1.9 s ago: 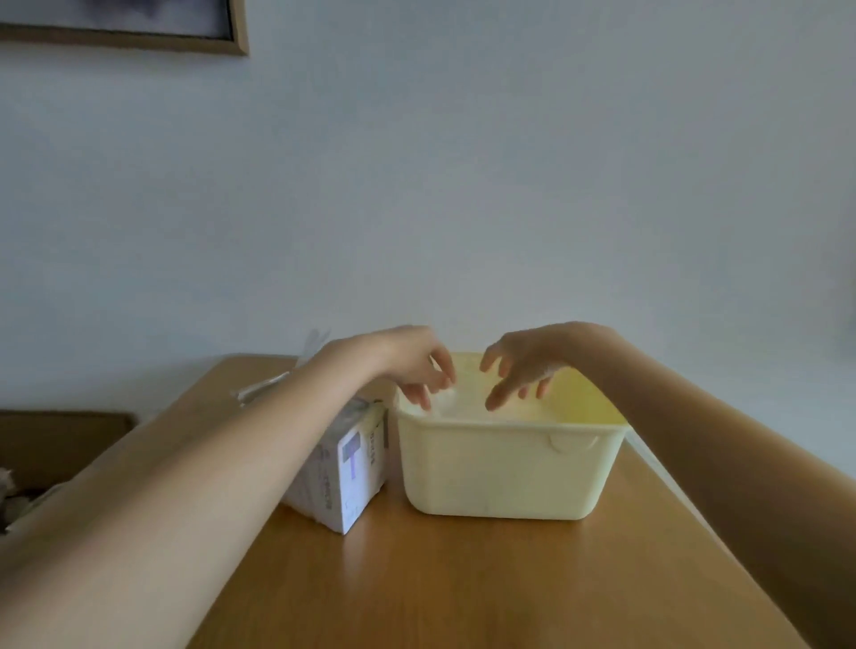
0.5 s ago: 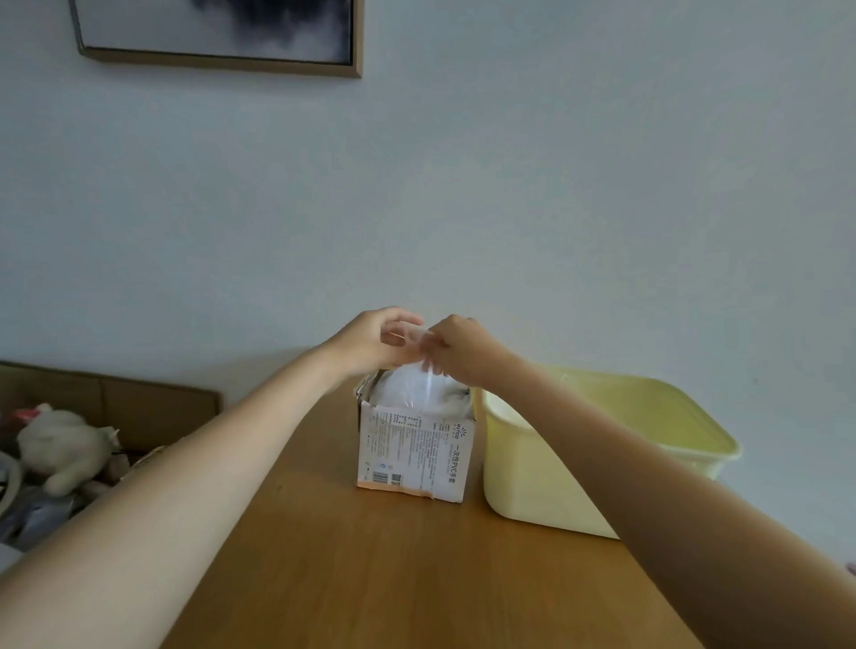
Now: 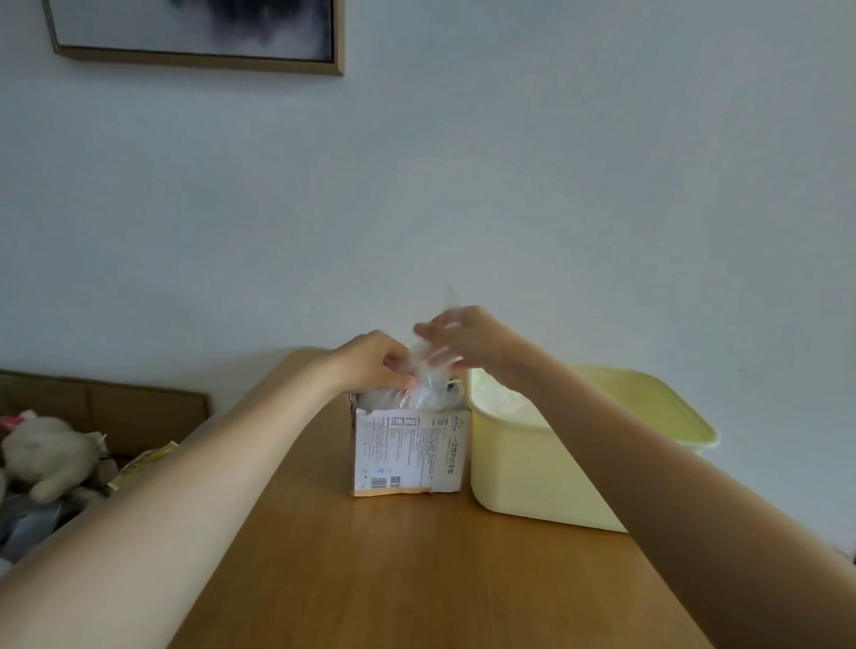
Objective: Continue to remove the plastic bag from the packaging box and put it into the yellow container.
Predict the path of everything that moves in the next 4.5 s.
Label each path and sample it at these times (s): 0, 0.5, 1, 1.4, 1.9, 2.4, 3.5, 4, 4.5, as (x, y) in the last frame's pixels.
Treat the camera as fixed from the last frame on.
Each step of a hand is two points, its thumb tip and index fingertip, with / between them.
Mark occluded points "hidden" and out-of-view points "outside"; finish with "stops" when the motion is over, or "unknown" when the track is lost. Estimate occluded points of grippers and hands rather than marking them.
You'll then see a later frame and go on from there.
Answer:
clear plastic glove: (433, 361) (458, 316) (482, 338) (484, 322) (488, 312) (540, 339) (572, 402) (552, 418) (536, 407)
left hand: (419, 383)/(408, 387) (414, 398)/(394, 412) (479, 301)/(469, 313) (465, 298)/(461, 303) (401, 298)/(405, 302) (517, 312)/(514, 333) (514, 419)/(527, 386) (531, 426)/(507, 417) (456, 322)/(464, 317)
right hand: (417, 337)/(422, 345) (511, 281)/(499, 283) (483, 290)/(471, 289) (505, 339)/(506, 337) (578, 272)/(571, 278) (542, 269)/(543, 267) (605, 353)/(611, 330) (574, 429)/(598, 434) (546, 376)/(550, 366)

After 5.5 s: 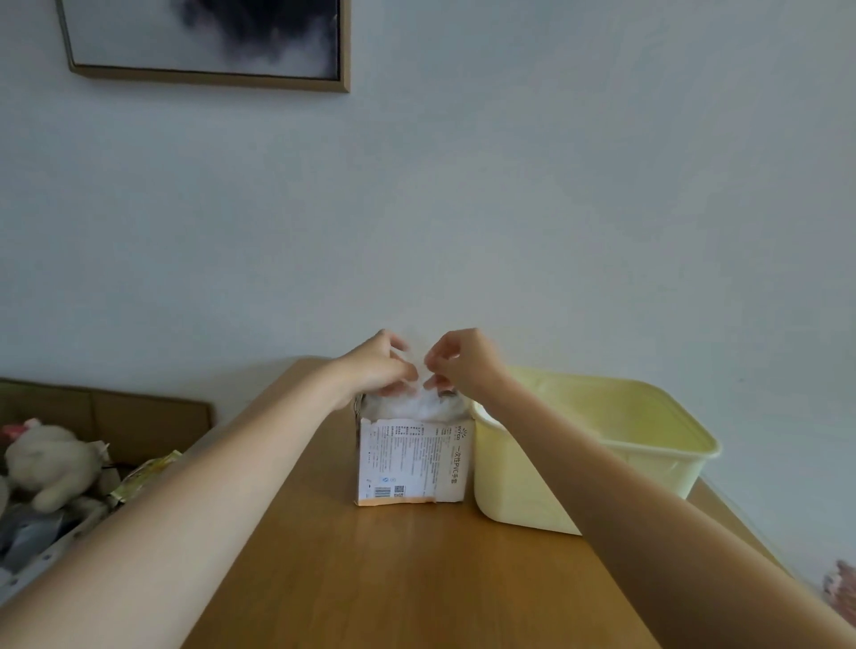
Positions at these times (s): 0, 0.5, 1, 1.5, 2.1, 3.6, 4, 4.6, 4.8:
clear plastic glove: (420, 381) (443, 371) (458, 338) (537, 359) (562, 359) (587, 408) (570, 416) (558, 415) (558, 415)
left hand: (416, 373)/(411, 348) (413, 398)/(412, 412) (428, 424)/(420, 417) (535, 311)/(520, 330) (528, 330)/(500, 335) (530, 432)/(536, 385) (519, 433)/(520, 413) (537, 403)/(554, 383) (471, 358)/(483, 353)
right hand: (435, 358)/(430, 367) (426, 343)/(442, 332) (497, 312)/(490, 308) (517, 313)/(512, 313) (577, 320)/(579, 331) (641, 401)/(620, 402) (580, 387)/(586, 377) (585, 438)/(590, 425) (522, 374)/(516, 374)

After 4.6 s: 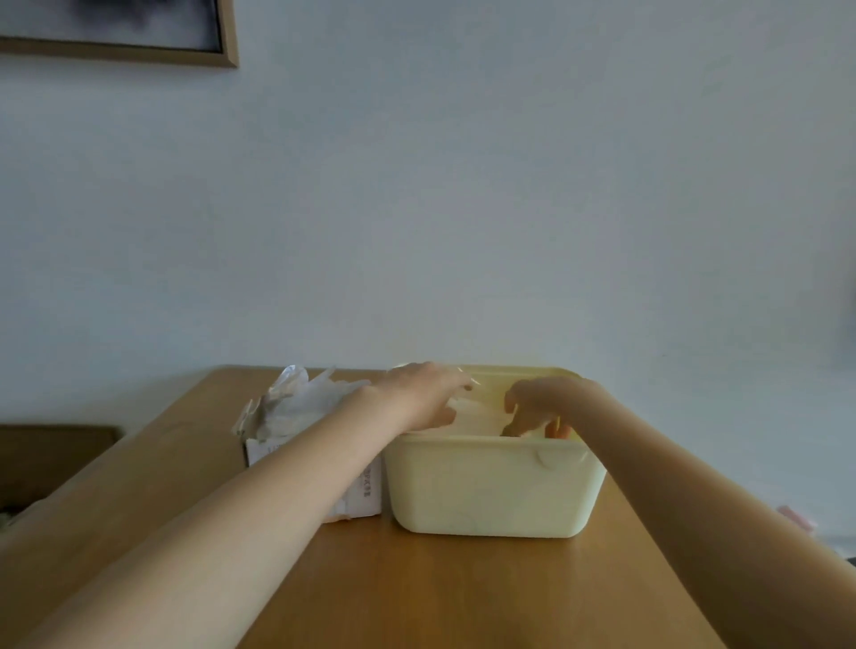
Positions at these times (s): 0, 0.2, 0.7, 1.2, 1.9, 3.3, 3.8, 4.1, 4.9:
white cardboard packaging box: (314, 466) (314, 466) (314, 466) (291, 482) (310, 473) stops
clear plastic glove: hidden hidden (312, 394) (272, 387) (295, 309) (456, 381) (466, 360) (494, 400) (475, 410)
left hand: (452, 401)/(471, 377) (377, 358)/(393, 352) (300, 402)/(303, 396) (282, 325)/(271, 332) (207, 226)/(210, 233) (450, 289)/(447, 260) (375, 285)/(380, 287) (464, 435)/(468, 388) (432, 367)/(441, 367)
right hand: (503, 432)/(512, 417) (432, 371)/(428, 372) (356, 351)/(341, 364) (260, 442)/(310, 425) (335, 275)/(332, 283) (498, 295)/(493, 300) (574, 350)/(559, 348) (565, 388)/(554, 387) (483, 368)/(493, 377)

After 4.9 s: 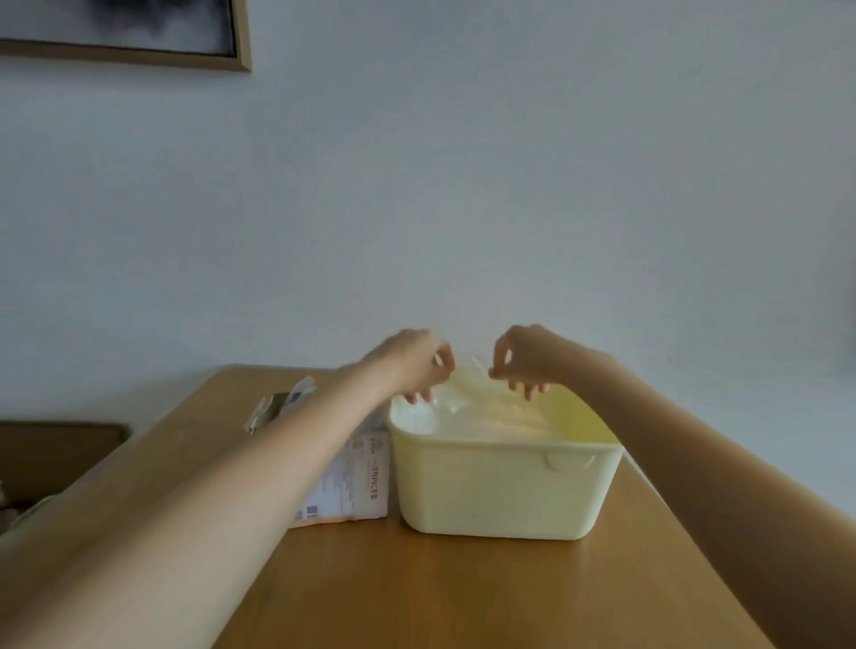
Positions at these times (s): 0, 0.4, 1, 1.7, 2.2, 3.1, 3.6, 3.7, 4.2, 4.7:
white cardboard packaging box: (344, 476) (344, 476) (344, 476) (313, 471) (316, 476) (323, 474) stops
clear plastic glove: hidden (315, 409) (327, 387) (344, 373) (347, 367) (402, 336) (439, 360) (448, 381) (500, 403) (482, 416)
left hand: (442, 369)/(450, 369) (313, 384)/(327, 380) (318, 399)/(311, 406) (304, 415)/(279, 413) (306, 420)/(286, 423) (417, 301)/(402, 302) (378, 318)/(360, 328) (357, 313)/(346, 320) (444, 431)/(469, 410) (458, 434)/(466, 413)
right hand: (493, 371)/(502, 380) (318, 408)/(329, 393) (358, 352)/(338, 360) (381, 289)/(388, 300) (377, 306)/(370, 319) (426, 336)/(454, 335) (514, 334)/(509, 353) (537, 365)/(530, 377) (572, 383)/(558, 375) (519, 445)/(528, 438)

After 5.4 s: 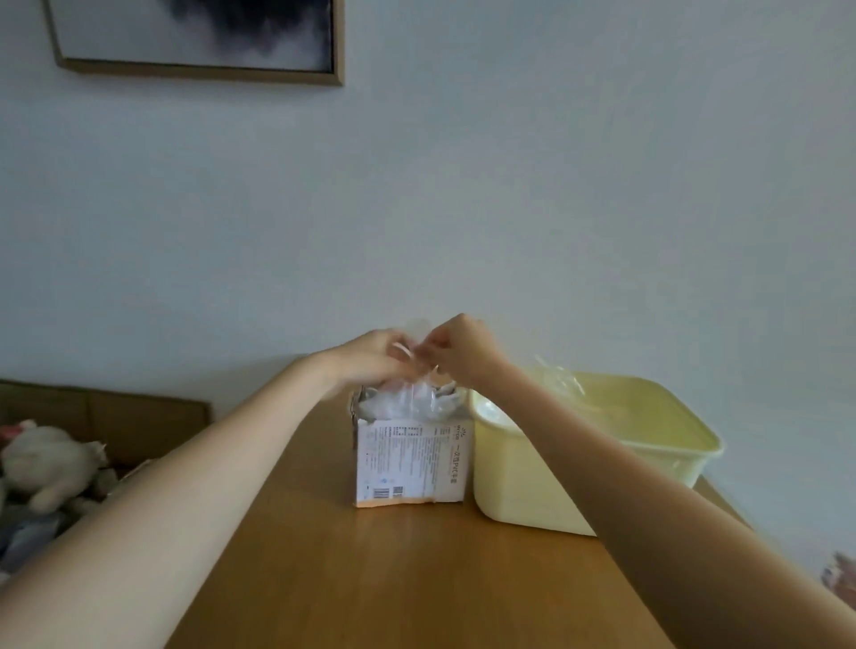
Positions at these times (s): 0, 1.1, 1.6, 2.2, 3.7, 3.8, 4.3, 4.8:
clear plastic glove: (417, 368) (515, 339) (504, 346) (533, 352) (555, 416) (560, 417) (525, 409) hidden
left hand: (426, 373)/(429, 360) (481, 285)/(477, 284) (511, 332)/(503, 333) (521, 312)/(527, 258) (528, 427)/(532, 419) (533, 429)/(537, 408) (421, 368)/(432, 366) (418, 412)/(421, 414)
right hand: (420, 348)/(425, 364) (498, 300)/(499, 303) (521, 344)/(520, 343) (530, 294)/(525, 304) (590, 452)/(597, 445) (599, 454)/(581, 418) (421, 392)/(420, 379) (466, 339)/(461, 338)

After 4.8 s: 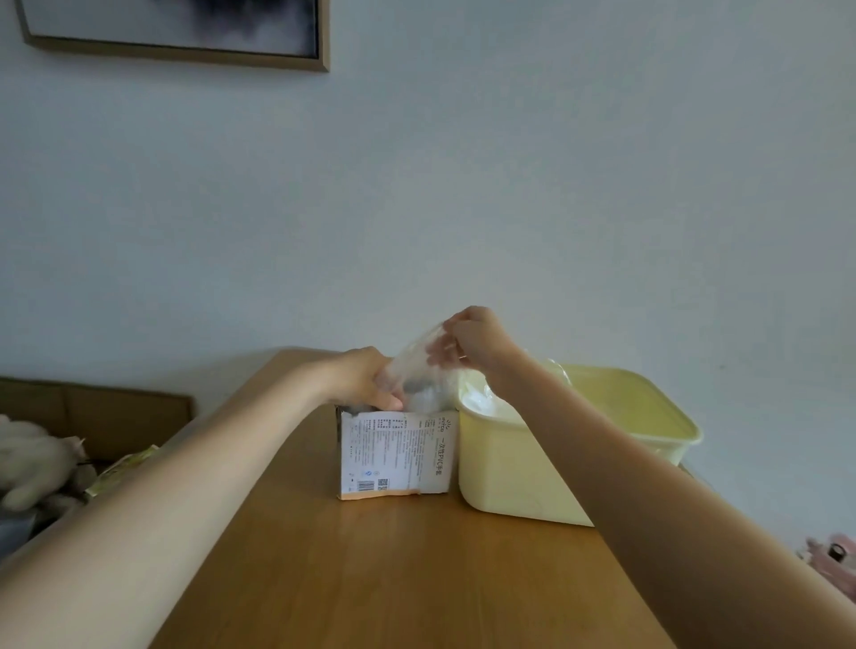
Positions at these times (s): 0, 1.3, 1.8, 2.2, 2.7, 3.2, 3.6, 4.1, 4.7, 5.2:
clear plastic glove: (421, 368) (585, 335) (594, 392) (585, 397) (567, 400) (500, 395) stops
clear plastic glove: hidden hidden hidden hidden hidden (402, 392) (404, 373) (417, 354) (419, 325) (439, 310)
left hand: (404, 404)/(406, 406) (476, 288)/(461, 304) (540, 411)/(536, 376) (499, 399)/(520, 385) (504, 412)/(497, 410) (396, 351)/(406, 346) (397, 363)/(406, 352) (392, 390)/(388, 399) (402, 395)/(392, 395) (400, 401)/(388, 405)
right hand: (452, 331)/(446, 329) (580, 296)/(577, 312) (629, 373)/(622, 383) (598, 366)/(597, 343) (587, 442)/(576, 423) (410, 370)/(430, 375) (420, 355)/(416, 358) (477, 313)/(465, 305) (428, 325)/(444, 318) (456, 297)/(442, 290)

